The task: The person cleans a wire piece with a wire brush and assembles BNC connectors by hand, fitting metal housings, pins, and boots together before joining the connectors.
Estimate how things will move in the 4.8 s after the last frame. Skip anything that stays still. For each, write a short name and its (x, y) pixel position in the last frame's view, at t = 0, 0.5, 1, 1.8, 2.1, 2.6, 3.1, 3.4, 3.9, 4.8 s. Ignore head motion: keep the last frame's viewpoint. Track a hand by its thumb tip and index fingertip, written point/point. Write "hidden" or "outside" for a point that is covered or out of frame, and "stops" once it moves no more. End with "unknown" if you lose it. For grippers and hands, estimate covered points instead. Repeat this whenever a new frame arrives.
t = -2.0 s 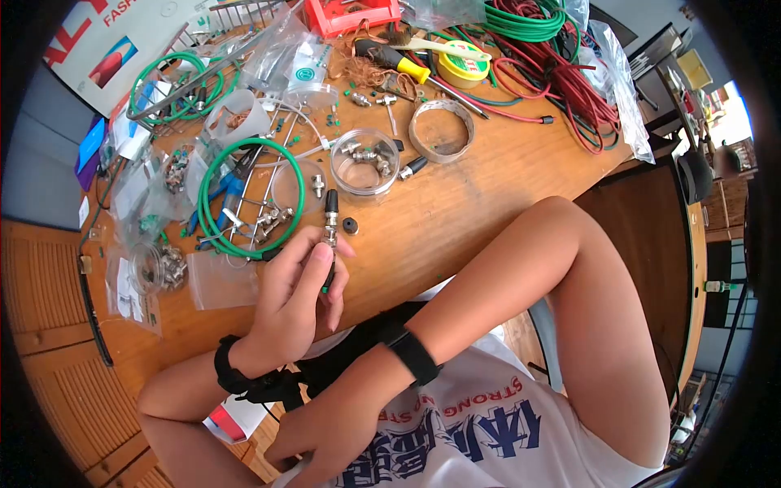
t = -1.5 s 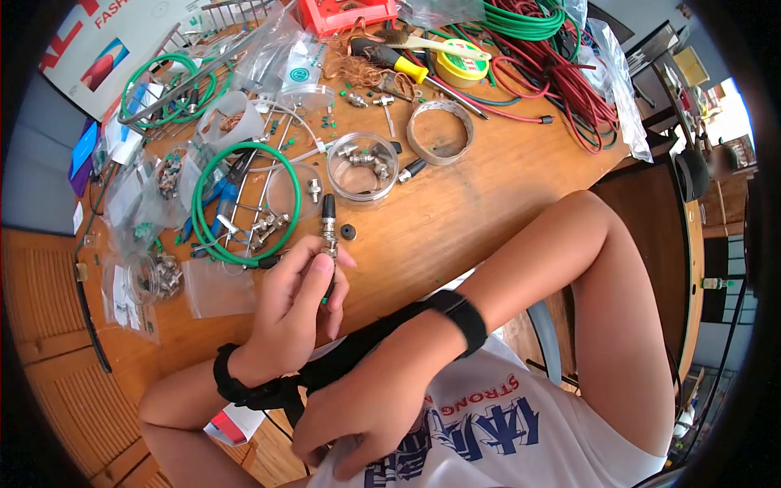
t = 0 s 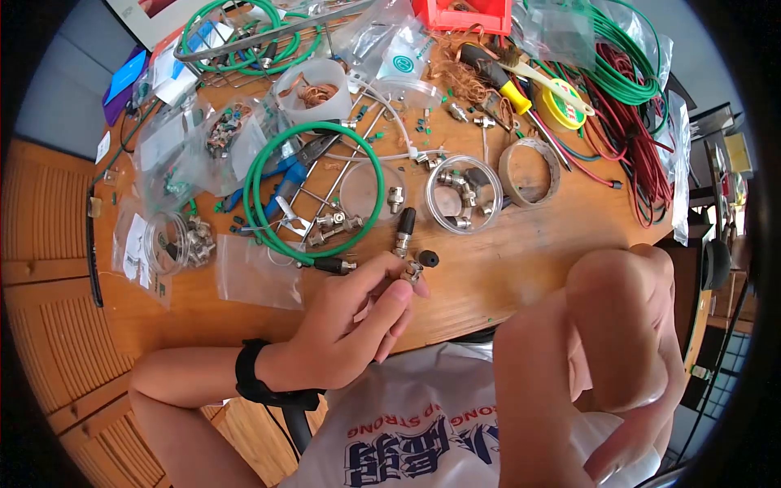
BNC connector with black boot: (411, 274) (412, 275) (407, 275) (406, 276) (404, 277) (402, 274) (420, 296) (417, 299) (420, 305) (402, 301)
small metal BNC adapter: (484, 122) (484, 122) (484, 122) (484, 122) (484, 122) (498, 107) (451, 281) (448, 285) (447, 291) (455, 258)
left hand: (406, 285)/(423, 292) (404, 286)/(421, 291) (402, 281)/(413, 297) (403, 276)/(410, 298) (402, 279)/(412, 296) (398, 279)/(413, 290) (419, 304)/(429, 283) (422, 308)/(422, 294) (425, 316)/(424, 302) (404, 306)/(401, 316)
right hand: (615, 459)/(659, 349) (633, 424)/(660, 368) (548, 103)/(537, 51) (529, 77)/(582, 89) (512, 112)/(522, 105) (512, 117)/(513, 97) (477, 278)/(457, 259) (475, 279)/(458, 268) (474, 286)/(465, 281) (493, 272)/(482, 254)

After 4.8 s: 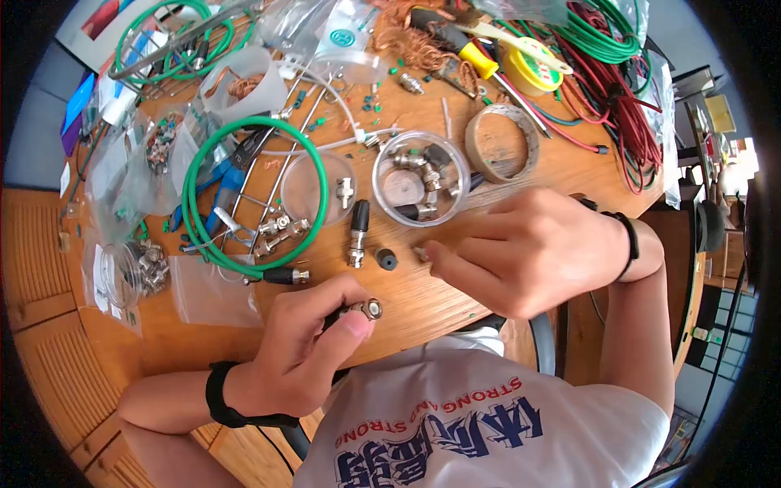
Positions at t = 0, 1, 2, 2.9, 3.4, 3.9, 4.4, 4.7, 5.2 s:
small metal BNC adapter: (421, 253) (417, 236) stops
left hand: (363, 318)/(364, 326) (357, 308)/(349, 337) (356, 305)/(357, 334) stops
right hand: (467, 265)/(452, 246) (376, 316)/(368, 303) (373, 318)/(364, 305) (365, 320)/(355, 308) (364, 323)/(353, 311) (363, 323)/(352, 310) (362, 321)/(349, 308) stops

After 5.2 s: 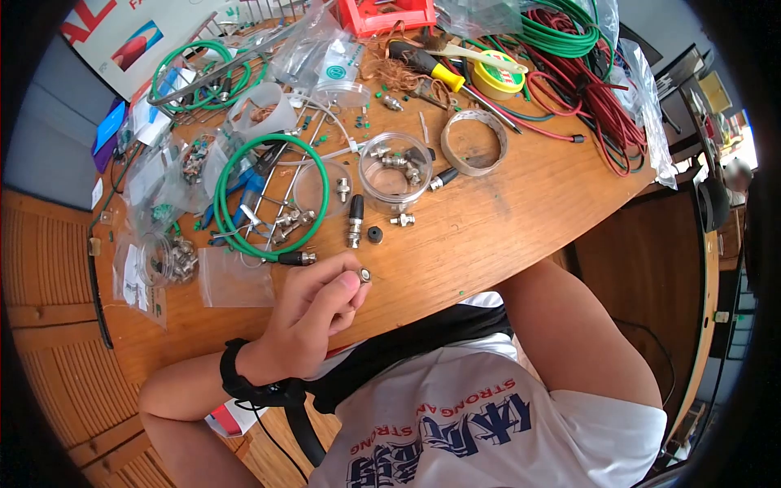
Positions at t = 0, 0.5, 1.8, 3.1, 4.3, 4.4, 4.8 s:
BNC connector with black boot: (364, 276) hidden (364, 277) (360, 270) (345, 282) stops
right hand: (370, 320)/(357, 309) (368, 318)/(354, 306) (373, 313)/(356, 300) (443, 387)/(436, 383) (498, 329)/(493, 329) (478, 340)/(475, 336) (461, 395)/(459, 384)

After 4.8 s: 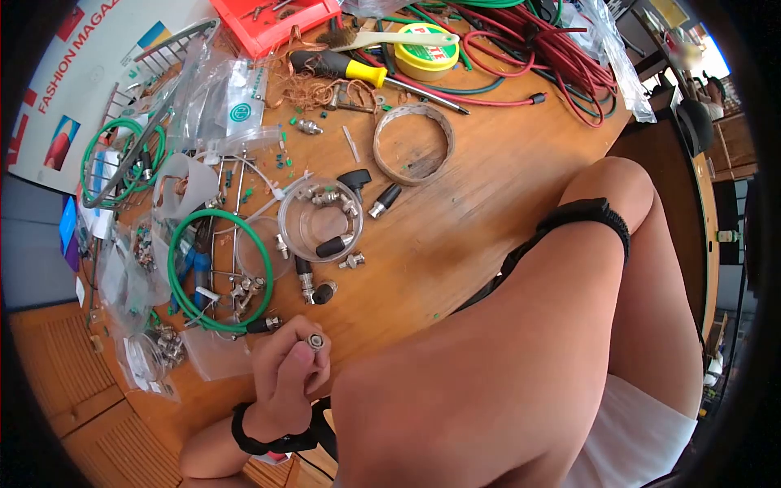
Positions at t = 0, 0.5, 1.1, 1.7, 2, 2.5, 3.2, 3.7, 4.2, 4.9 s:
BNC connector with black boot: (315, 342) (316, 340) (320, 339) (321, 329) (320, 320) (308, 327) (320, 338) stops
small metal BNC adapter: (309, 127) (309, 127) (309, 127) (309, 127) (324, 144) (321, 150) (327, 333) (334, 326) (342, 329) (337, 337)
left hand: (304, 340)/(319, 359) (304, 339)/(318, 359) (305, 338)/(323, 357) (310, 330)/(333, 346) (309, 326)/(338, 340) (291, 331)/(335, 330) (328, 348)/(337, 321) (333, 344)/(333, 321) (335, 347)/(334, 334) (325, 353)/(337, 340)
right hand: outside/(405, 476) outside/(415, 477) (328, 254)/(321, 246) (339, 132)/(312, 119) (342, 144)/(329, 125) (339, 144)/(328, 132) (342, 326)/(324, 317) (355, 317)/(336, 313) (352, 326)/(341, 309) (354, 333)/(337, 323)

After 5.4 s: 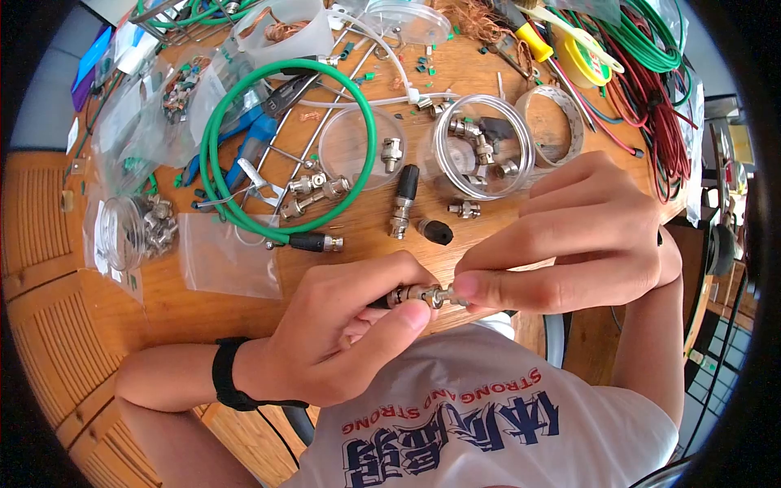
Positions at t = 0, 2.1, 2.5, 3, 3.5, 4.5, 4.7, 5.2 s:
BNC connector with black boot: (405, 296) hidden hidden hidden hidden (402, 321) (392, 304) (391, 320)
small metal BNC adapter: (455, 295) (469, 318) (464, 316) (478, 318) (488, 322) (512, 89) (508, 82) (499, 90)
right hand: (488, 296)/(477, 284) (499, 317)/(495, 295) (453, 305)/(448, 281) (482, 271)/(476, 246) (483, 241)/(475, 211) (527, 88)/(521, 74) (530, 84)/(527, 69) (498, 278)/(488, 267)

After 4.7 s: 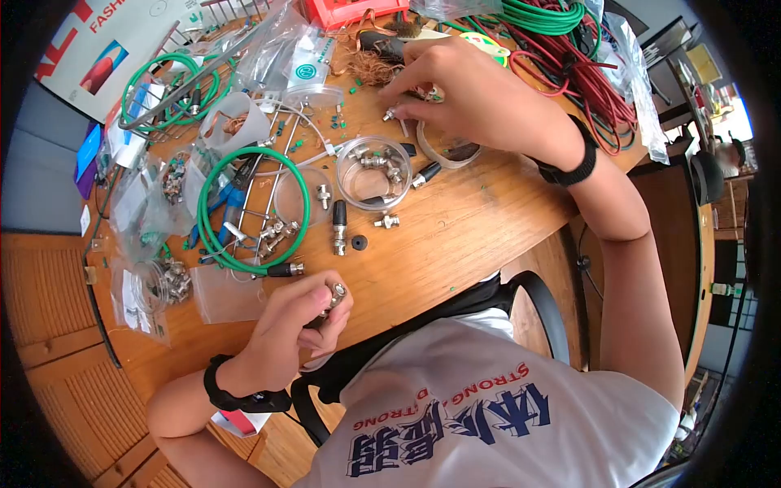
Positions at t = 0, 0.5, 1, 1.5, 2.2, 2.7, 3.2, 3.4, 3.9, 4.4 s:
BNC connector with black boot: (333, 298) (340, 312) (338, 308) (327, 294) (329, 278) (331, 288) (333, 302) stops
clear plastic jar of connectors: (373, 173) (373, 173) (373, 173) (373, 173) (373, 173) (384, 180) (389, 197) (388, 201) (394, 199) (394, 197)
left hand: (322, 283)/(334, 321) (326, 308)/(337, 337) (327, 304)/(343, 331) (316, 293)/(330, 325) (317, 282)/(340, 299) (321, 293)/(349, 293) (329, 306)/(353, 299) stops
right hand: (410, 108)/(407, 96) (466, 274)/(456, 268) (463, 265)/(448, 256) (471, 261)/(452, 249) (393, 202)/(388, 169) (404, 221)/(404, 183) (424, 222)/(404, 180) (421, 226)/(396, 173) (413, 229)/(393, 164) (413, 224)/(393, 171)

